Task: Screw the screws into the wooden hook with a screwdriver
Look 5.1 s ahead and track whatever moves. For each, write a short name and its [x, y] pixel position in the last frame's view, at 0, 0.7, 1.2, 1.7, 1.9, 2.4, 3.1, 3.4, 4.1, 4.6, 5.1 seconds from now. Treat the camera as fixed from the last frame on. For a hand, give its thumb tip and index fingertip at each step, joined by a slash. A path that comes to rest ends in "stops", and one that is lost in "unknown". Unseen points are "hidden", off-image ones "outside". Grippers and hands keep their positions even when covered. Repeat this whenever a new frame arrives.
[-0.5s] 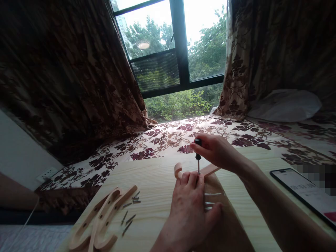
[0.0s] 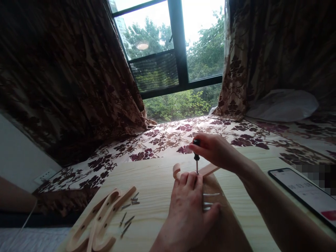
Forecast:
right hand: [189, 147]/[197, 150] [193, 148]/[193, 149] [192, 147]/[194, 148] [193, 146]/[193, 148] [191, 145]/[198, 149] [190, 146]/[195, 150] [189, 151]/[191, 153] [188, 148]/[193, 151] stops

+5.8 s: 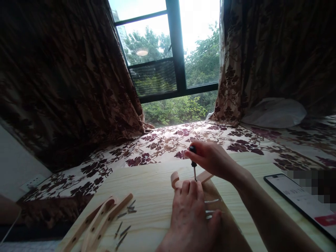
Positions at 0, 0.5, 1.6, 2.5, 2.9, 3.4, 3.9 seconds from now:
curved wooden hook: [197, 180] [197, 181] [197, 180] [193, 185] stops
left hand: [220, 212]/[203, 183] [224, 216]/[204, 185] [221, 213]/[204, 184] [185, 188]/[179, 172] [187, 187]/[184, 179] [184, 186]/[179, 172] [209, 218]/[205, 192]
right hand: [187, 153]/[195, 156] [188, 154]/[195, 157] [190, 154]/[193, 157] [201, 161]/[196, 162] [200, 167]/[196, 163] stops

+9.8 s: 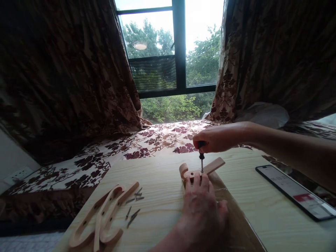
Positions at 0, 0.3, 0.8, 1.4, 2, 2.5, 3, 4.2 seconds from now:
left hand: [226, 203]/[212, 183] [226, 203]/[213, 185] [219, 201]/[209, 181] [226, 201]/[211, 181] stops
right hand: [202, 150]/[200, 152] [202, 150]/[201, 153] [197, 149]/[198, 153] [198, 148]/[201, 151] [197, 147]/[200, 150] stops

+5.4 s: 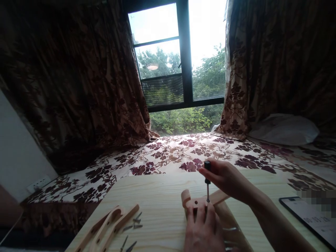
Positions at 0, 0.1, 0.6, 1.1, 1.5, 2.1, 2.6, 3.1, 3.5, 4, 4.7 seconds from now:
left hand: [235, 238]/[218, 214] [235, 240]/[218, 213] [239, 243]/[219, 214] [239, 247]/[221, 214] [239, 249]/[221, 214] [241, 251]/[224, 218] stops

